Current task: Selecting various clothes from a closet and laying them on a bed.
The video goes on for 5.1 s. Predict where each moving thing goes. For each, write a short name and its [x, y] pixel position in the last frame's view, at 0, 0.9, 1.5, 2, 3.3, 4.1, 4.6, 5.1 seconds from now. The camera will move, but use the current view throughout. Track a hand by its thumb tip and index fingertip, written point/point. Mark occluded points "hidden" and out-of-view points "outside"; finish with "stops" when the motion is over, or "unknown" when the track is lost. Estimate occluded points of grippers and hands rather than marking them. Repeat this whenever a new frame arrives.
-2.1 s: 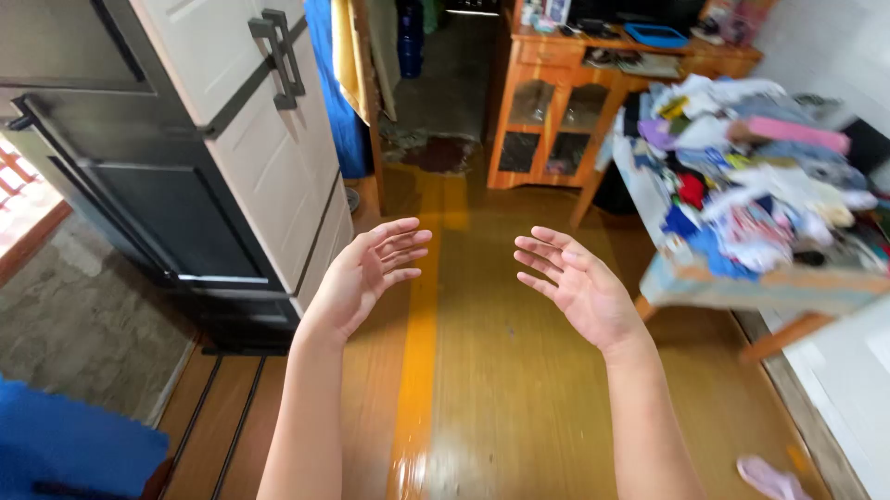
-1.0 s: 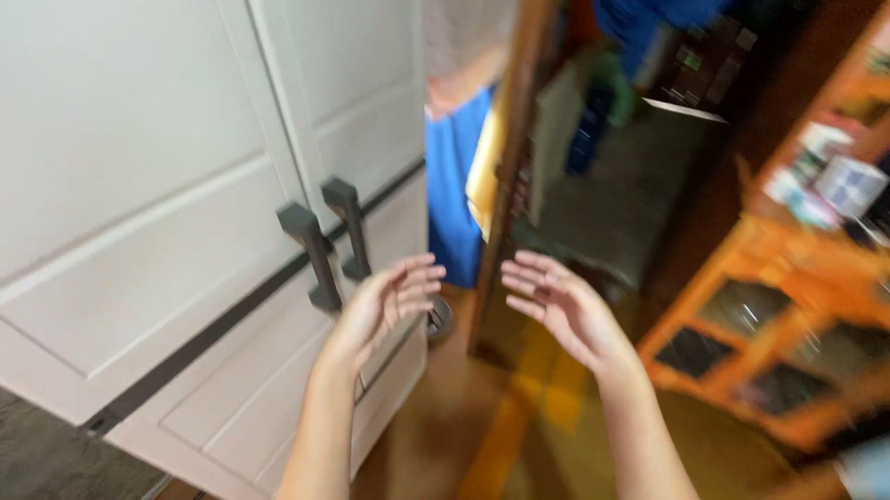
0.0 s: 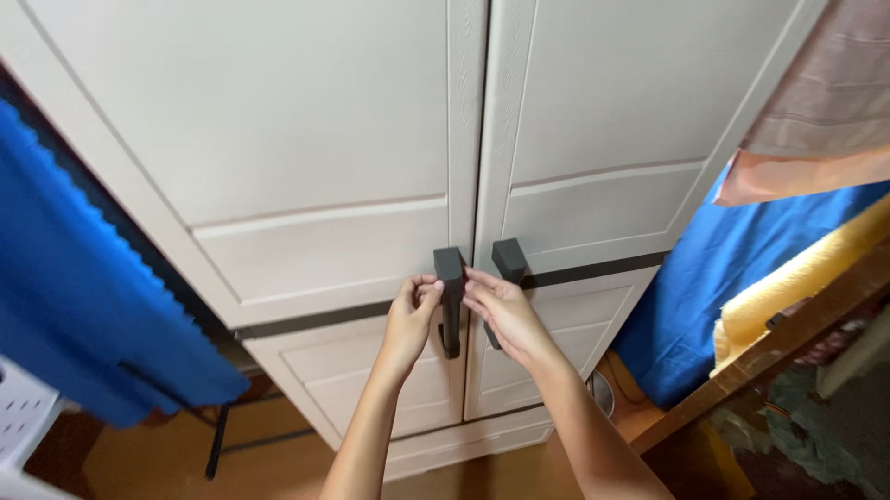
white wardrobe door with dark handle: [327, 187] [248, 253] [108, 293] [104, 260] [80, 288] stops
white wardrobe door with dark handle: [605, 160] [605, 160] [605, 160] [605, 160] [605, 160] [537, 154] [539, 169] [562, 207]
left hand: [438, 286]/[436, 281] [236, 412]/[256, 379] outside/[66, 497] outside/[4, 469] [261, 405]/[277, 386] [429, 234]/[418, 215] [448, 232]/[441, 222] [515, 286]/[519, 277]
right hand: [470, 283]/[460, 271] [350, 381]/[346, 360] outside/[107, 466] outside/[52, 448] [341, 401]/[332, 380] [459, 269]/[464, 235] [466, 277]/[478, 242] [560, 323]/[590, 292]

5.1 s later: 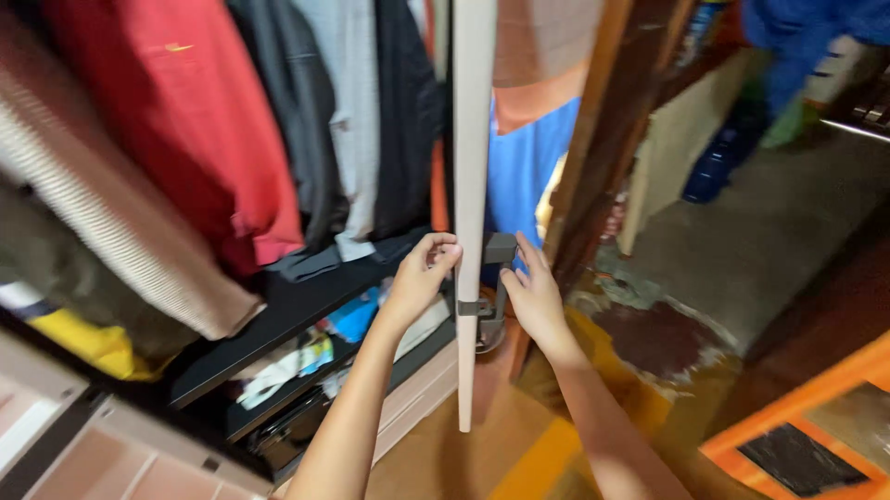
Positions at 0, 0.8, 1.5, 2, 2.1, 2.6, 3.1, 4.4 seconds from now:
white wardrobe door with dark handle: [473, 167] [499, 128] [487, 120] [491, 107] [485, 85] stops
left hand: [457, 251]/[456, 242] [567, 213]/[564, 198] [569, 206]/[578, 193] [538, 183]/[542, 169] [517, 177]/[523, 165] [373, 178]/[378, 166] [191, 143]/[200, 128] outside
right hand: [505, 270]/[519, 234] [594, 227]/[592, 196] [580, 213]/[583, 186] [573, 202]/[569, 178] [562, 192]/[553, 172] [441, 179]/[423, 163] [262, 108]/[246, 92] outside

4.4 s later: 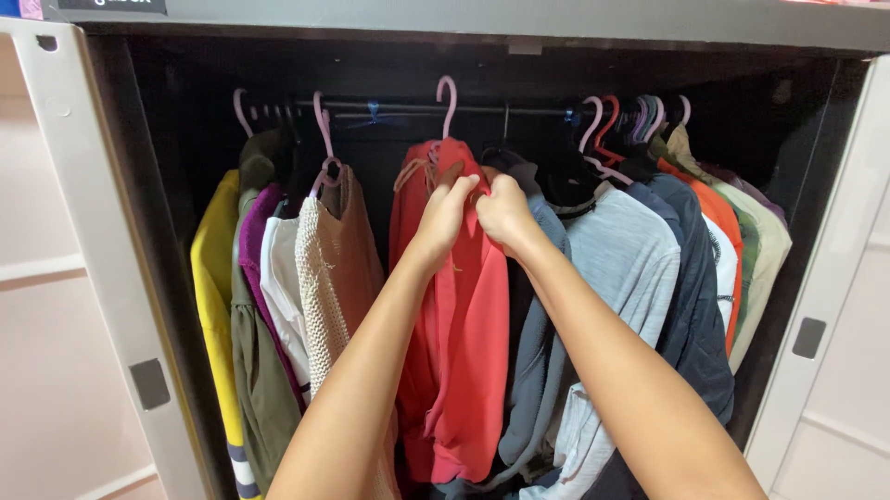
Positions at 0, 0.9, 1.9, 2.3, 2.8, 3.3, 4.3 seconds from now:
red hoodie on lilac hanger: [452, 312] [529, 431] hidden hidden hidden hidden hidden
left hand: [470, 176]/[463, 159] [491, 249]/[502, 222] outside unknown
right hand: [473, 192]/[463, 171] [544, 289]/[534, 239] outside outside unknown

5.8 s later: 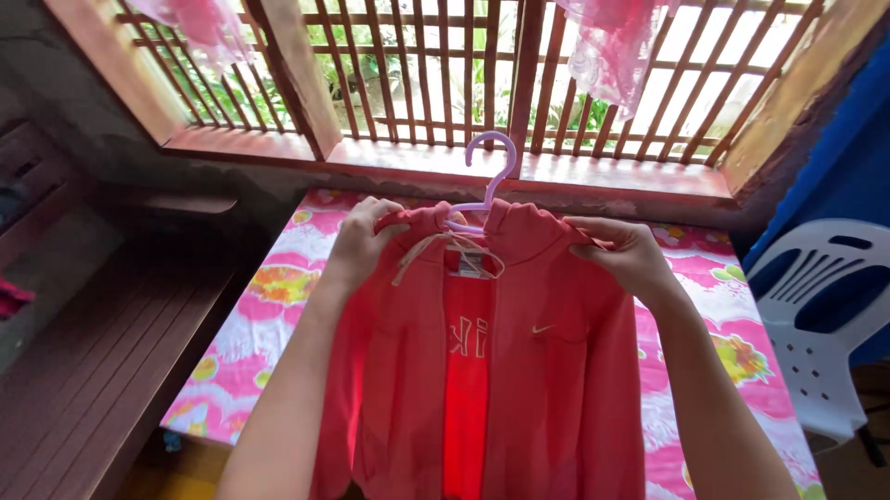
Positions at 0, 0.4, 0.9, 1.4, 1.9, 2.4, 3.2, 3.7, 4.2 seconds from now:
red hoodie on lilac hanger: [473, 354] [471, 319] [477, 359] [486, 351] [486, 351] [486, 351] hidden hidden hidden
left hand: [405, 226]/[400, 212] [429, 235]/[426, 226] [428, 284]/[426, 269] [433, 232]/[438, 221] [531, 257]/[557, 247] outside unknown
right hand: [577, 249]/[568, 218] [542, 246]/[537, 228] [542, 284]/[535, 269] [555, 250]/[548, 238] [708, 334]/[695, 309] outside unknown

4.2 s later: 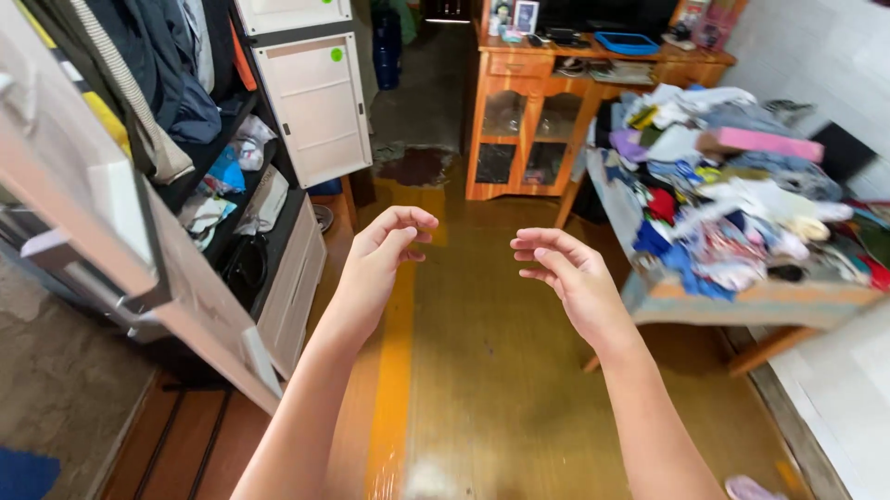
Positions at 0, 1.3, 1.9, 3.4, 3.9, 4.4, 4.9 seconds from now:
gray jacket on black hanger: [153, 76] [153, 76] [153, 76] [92, 29] [121, 24] [160, 9] [243, 63]
left hand: [411, 230]/[427, 227] [283, 56]/[287, 50] outside outside outside outside [150, 4]/outside
right hand: [539, 251]/[522, 237] [340, 31]/[327, 29] outside outside outside outside outside

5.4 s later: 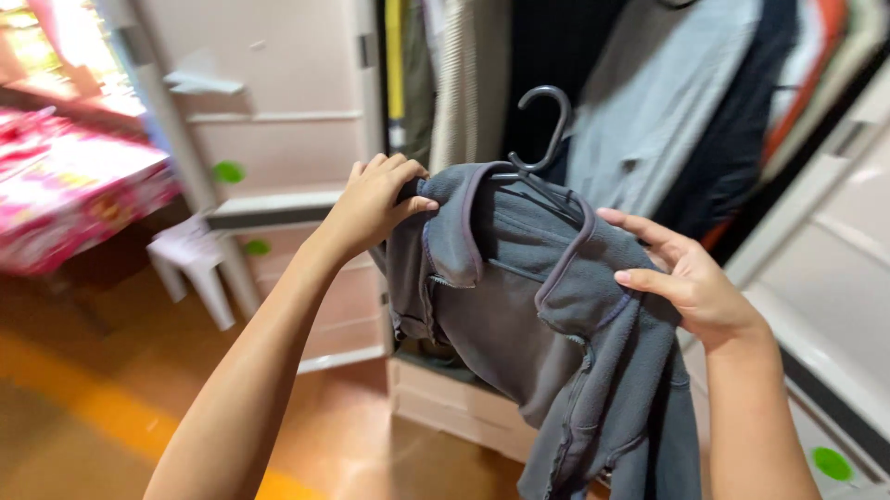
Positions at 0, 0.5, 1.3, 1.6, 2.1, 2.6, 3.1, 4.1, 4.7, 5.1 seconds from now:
gray jacket on black hanger: [535, 319] [307, 402] outside outside outside outside outside [23, 91] [108, 158] [114, 169]
left hand: [434, 209]/[424, 183] [204, 304]/[189, 277] outside outside outside outside outside [26, 40]/[31, 35] [126, 123]/[131, 120] [133, 135]/[138, 130]
right hand: [620, 279]/[601, 219] [395, 338]/[374, 276] [26, 258]/[16, 239] outside outside outside outside [60, 64]/[71, 57] [152, 139]/[164, 134] [159, 150]/[170, 144]

